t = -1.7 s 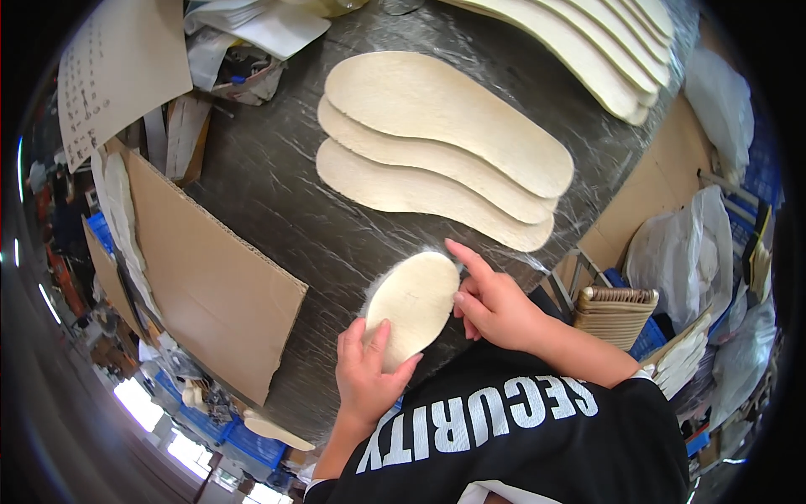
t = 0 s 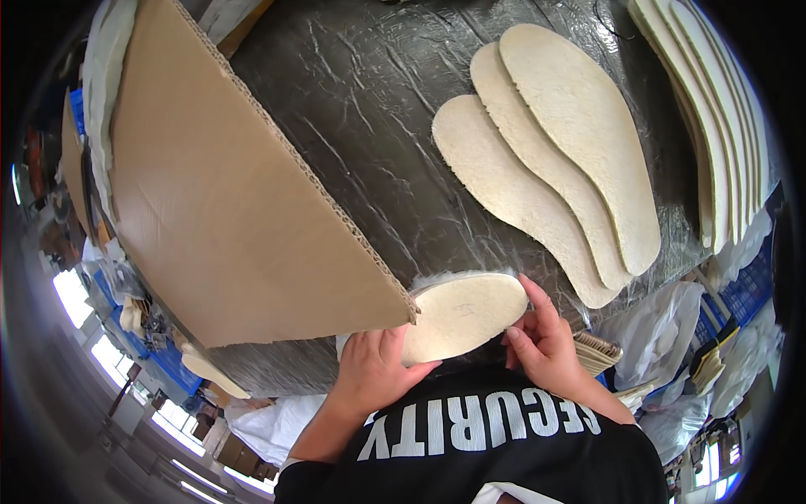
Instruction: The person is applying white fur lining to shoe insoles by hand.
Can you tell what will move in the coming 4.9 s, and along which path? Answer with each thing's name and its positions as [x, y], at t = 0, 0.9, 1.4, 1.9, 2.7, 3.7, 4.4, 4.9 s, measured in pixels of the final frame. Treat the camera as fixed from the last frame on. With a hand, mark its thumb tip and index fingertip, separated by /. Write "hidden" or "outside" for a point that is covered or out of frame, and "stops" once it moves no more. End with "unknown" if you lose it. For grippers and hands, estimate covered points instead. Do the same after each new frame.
cream insole with white fur lining: [441, 321] [432, 297] [405, 274] [400, 262] [429, 315] [460, 310] [456, 322] [457, 321]
left hand: [427, 364]/[409, 303] [418, 343]/[396, 272] [403, 320]/[369, 248] [399, 307]/[365, 240] [427, 358]/[415, 271] [439, 336]/[447, 280] [399, 334]/[391, 324] [401, 321]/[392, 320]
right hand: [508, 335]/[516, 277] [508, 319]/[512, 259] [498, 305]/[492, 243] [494, 298]/[490, 237] [436, 330]/[438, 325] [468, 349]/[466, 312] [491, 345]/[473, 297] unknown

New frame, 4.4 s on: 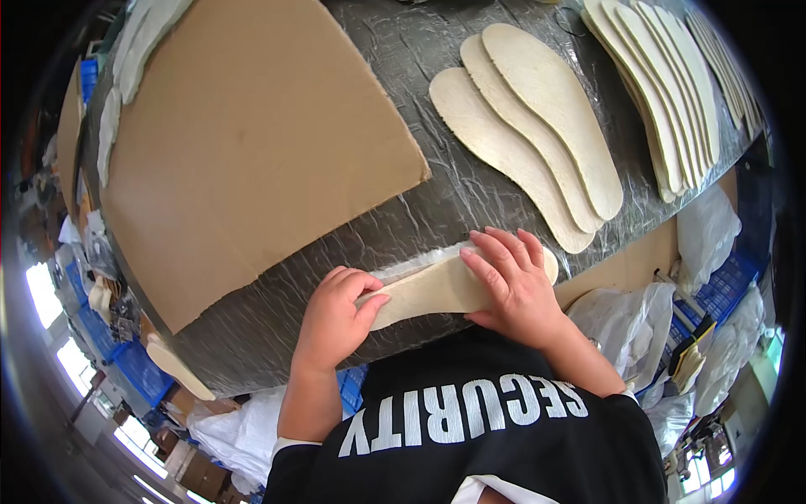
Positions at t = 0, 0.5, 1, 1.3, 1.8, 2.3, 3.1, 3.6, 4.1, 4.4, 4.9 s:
cream insole with white fur lining: [441, 285] [442, 286] [448, 283] [450, 278] [442, 278] [440, 279] [437, 281] [463, 271] [438, 268] [431, 267] [433, 274]
left hand: [383, 300]/[375, 290] [386, 287]/[376, 287] [384, 284]/[377, 283] [328, 278]/[336, 274] [360, 293]/[372, 293] [362, 286]/[376, 286] [378, 291]/[388, 299] [405, 271]/[416, 276] [361, 281]/[372, 278] [350, 291]/[363, 285] [372, 274]/[371, 264]

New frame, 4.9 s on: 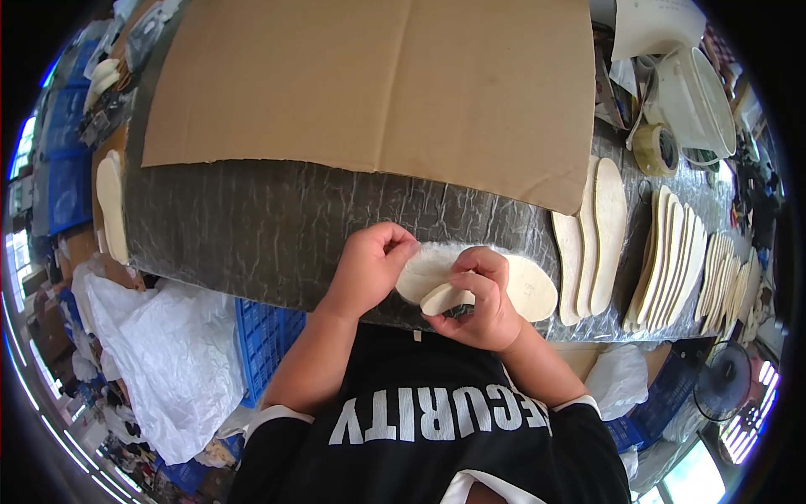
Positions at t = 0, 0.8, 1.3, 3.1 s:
left hand: [414, 249]/[413, 240] [393, 269]/[402, 273] [393, 270]/[398, 276] [405, 278]/[406, 280]
right hand: [426, 312]/[447, 279] [431, 315]/[434, 260] [433, 317]/[433, 257] unknown

